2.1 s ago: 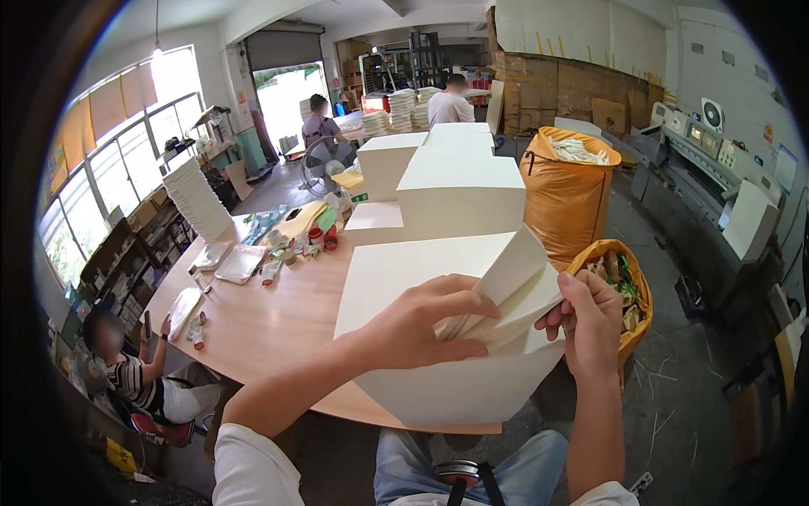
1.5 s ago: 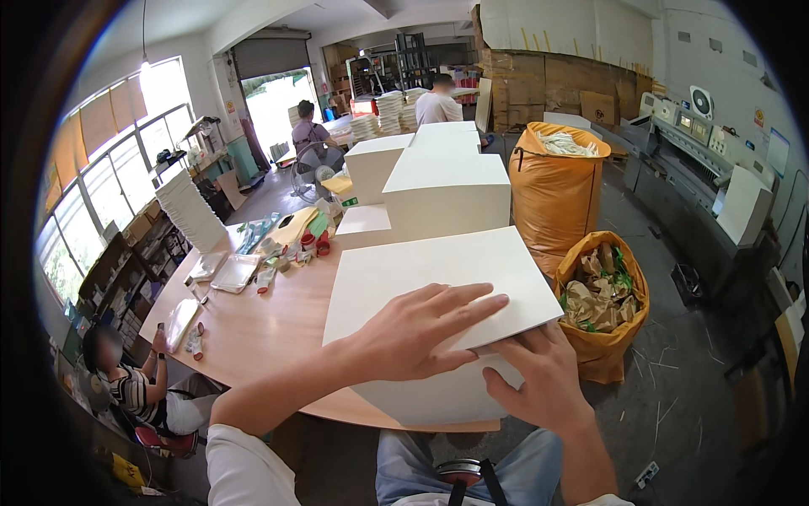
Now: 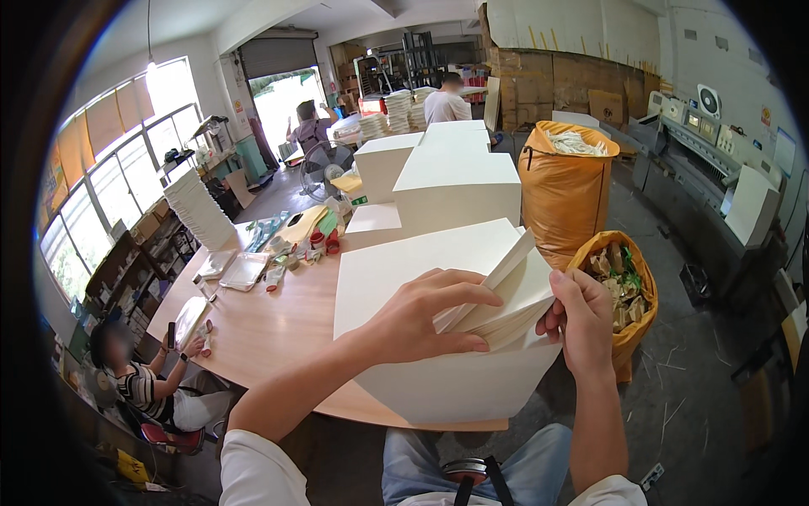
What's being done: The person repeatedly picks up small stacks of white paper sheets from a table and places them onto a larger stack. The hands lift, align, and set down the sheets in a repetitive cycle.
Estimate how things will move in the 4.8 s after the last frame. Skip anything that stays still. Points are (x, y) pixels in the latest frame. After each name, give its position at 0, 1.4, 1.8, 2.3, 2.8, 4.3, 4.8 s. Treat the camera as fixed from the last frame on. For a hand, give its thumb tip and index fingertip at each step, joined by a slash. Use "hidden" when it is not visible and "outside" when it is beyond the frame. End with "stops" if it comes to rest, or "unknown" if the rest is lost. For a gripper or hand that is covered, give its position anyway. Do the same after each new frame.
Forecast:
left hand: (477, 351)/(498, 302) (476, 327)/(505, 298) (481, 350)/(502, 311) (476, 358)/(516, 317) (488, 335)/(502, 280) (483, 340)/(506, 306) (485, 354)/(506, 311)
right hand: (555, 269)/(558, 306) (553, 274)/(554, 306) (555, 269)/(555, 301) (499, 372)/(492, 342) (565, 328)/(578, 334) (562, 277)/(561, 318) (555, 273)/(547, 303)

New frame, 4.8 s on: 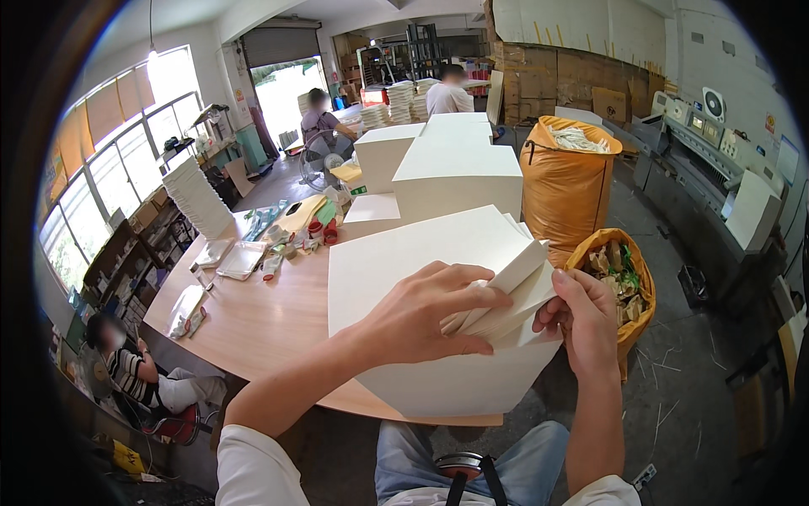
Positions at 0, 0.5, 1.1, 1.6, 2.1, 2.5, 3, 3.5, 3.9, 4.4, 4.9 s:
bundle of white paper sheets: (432, 263) (434, 263) (436, 263) (439, 262) (435, 262) (437, 263) (437, 278) (448, 321) (459, 316) (260, 325) (325, 368)
left hand: (483, 349)/(507, 305) (480, 312)/(516, 291) (485, 345)/(508, 302) (478, 316)/(510, 303) (485, 352)/(504, 307) (488, 347)/(506, 305) (404, 329)/(421, 279) (404, 417)/(392, 406) (408, 365)/(431, 358) (252, 385)/(257, 374) (321, 398)/(331, 396)
right hand: (558, 268)/(549, 299) (555, 271)/(551, 304) (598, 280)/(574, 323) (531, 290)/(554, 316) (556, 274)/(561, 313) (511, 342)/(528, 326) (479, 388)/(496, 330) (497, 364)/(512, 326) (510, 355)/(531, 322) (519, 346)/(530, 309) (519, 353)/(533, 313)

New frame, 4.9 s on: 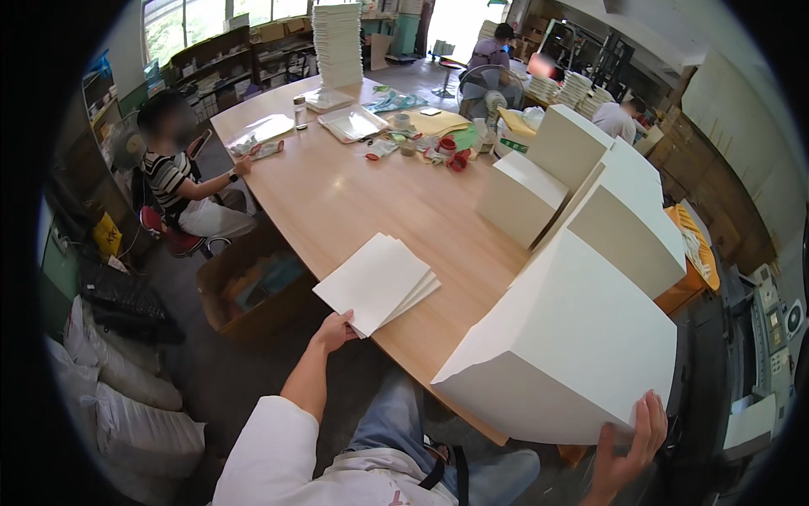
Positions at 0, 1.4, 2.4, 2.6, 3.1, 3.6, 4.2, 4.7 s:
bundle of white paper sheets: (375, 282) (458, 310) stops
left hand: (350, 308)/(360, 310) (616, 384)/(630, 374) (603, 410)/(639, 384) (601, 414)/(630, 386) (616, 406)/(646, 383) (621, 404)/(653, 382) (603, 410)/(639, 388) (602, 407)/(643, 384)
right hand: (610, 423)/(642, 401) (688, 390)/(671, 423) (695, 388)/(674, 416) (692, 389)/(677, 415) (693, 388)/(673, 417) (690, 386)/(670, 414) (668, 417)/(665, 428) (592, 428)/(620, 400)

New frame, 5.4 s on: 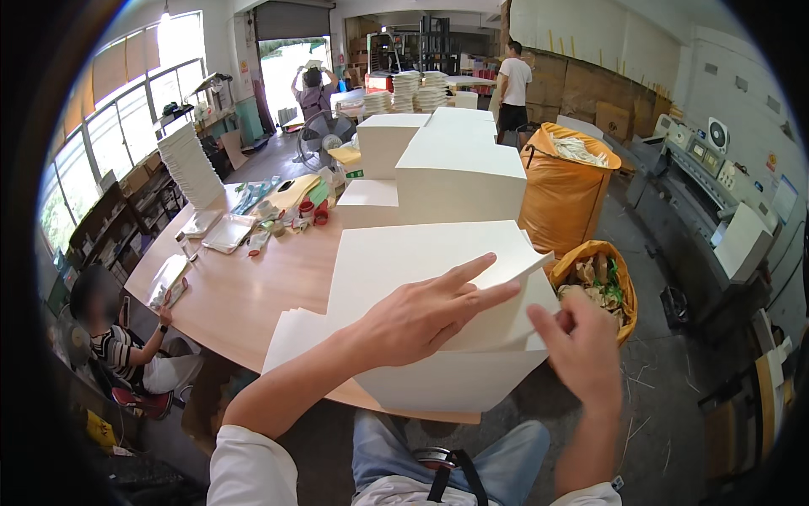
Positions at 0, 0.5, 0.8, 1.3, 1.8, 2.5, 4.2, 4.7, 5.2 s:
left hand: (472, 319)/(502, 293) (481, 333)/(495, 311) (478, 348)/(494, 309) (474, 314)/(507, 291) (476, 334)/(497, 304) (472, 346)/(497, 305) (481, 337)/(504, 290) (478, 315)/(517, 299) (488, 349)/(504, 314)
right hand: (533, 308)/(556, 330) (557, 277)/(557, 312) (555, 279)/(558, 314) (557, 276)/(558, 316) (568, 277)/(561, 316) (570, 277)/(559, 313) (531, 350)/(540, 343) (540, 291)/(553, 324) (557, 284)/(561, 322)

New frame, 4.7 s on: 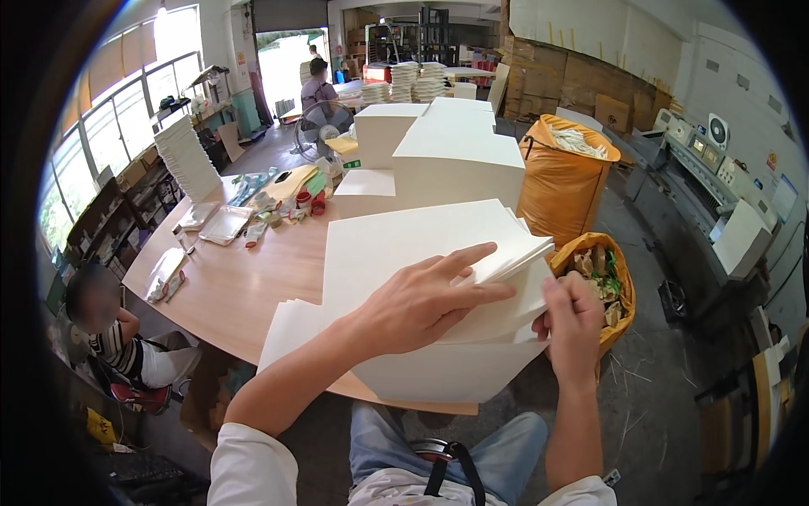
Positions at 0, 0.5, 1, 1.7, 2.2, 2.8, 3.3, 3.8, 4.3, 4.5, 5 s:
bundle of white paper sheets: (427, 258) (427, 257) (427, 258) (430, 256) (432, 256) (432, 256) (434, 258) (444, 259) (430, 268) (434, 269) (437, 307)
left hand: (473, 303)/(513, 287) (484, 339)/(500, 303) (475, 303)/(508, 282) (479, 309)/(506, 288) (475, 335)/(508, 292) (477, 341)/(505, 300) (480, 339)/(510, 299) (476, 345)/(502, 267) (445, 327)/(470, 266) (352, 314)/(358, 279) (349, 398)/(339, 365)
right hand: (536, 279)/(549, 313) (553, 273)/(557, 312) (545, 277)/(546, 316) (546, 280)/(546, 315) (555, 277)/(552, 311) (557, 276)/(551, 306) (497, 346)/(511, 323) (482, 365)/(483, 327) (478, 362)/(484, 321) (479, 363)/(490, 325) (485, 354)/(501, 323)

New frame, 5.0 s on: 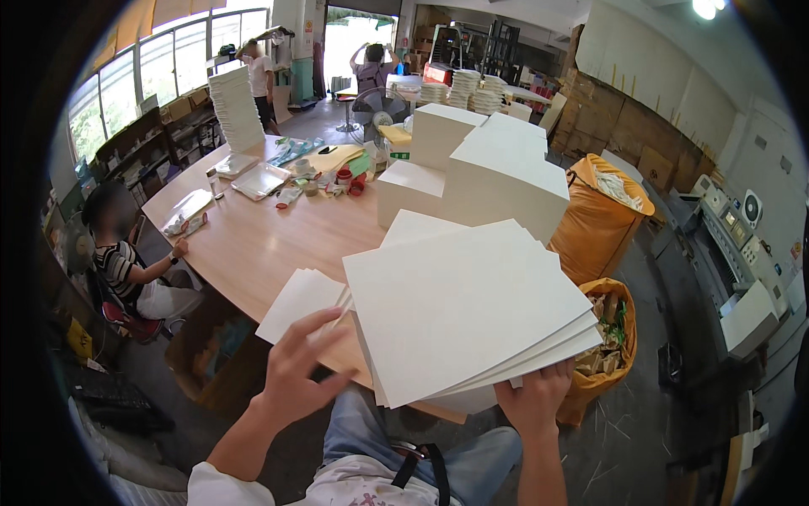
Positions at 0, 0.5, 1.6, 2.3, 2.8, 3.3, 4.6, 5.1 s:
bundle of white paper sheets: (465, 307) (443, 293) (308, 313) (306, 302) stops
left hand: (359, 375)/(358, 340) (375, 340)/(387, 322) (295, 344)/(301, 343) (362, 261)/(371, 255) (494, 316)/(491, 312) (493, 311)/(495, 306) (487, 349)/(502, 316) (493, 333)/(511, 311)
right hand: (495, 364)/(518, 338) (519, 355)/(539, 330) (505, 363)/(532, 330) (582, 347)/(574, 336) (561, 348)/(568, 373) (573, 303)/(571, 338) (578, 298)/(572, 334) (580, 296)/(574, 329)

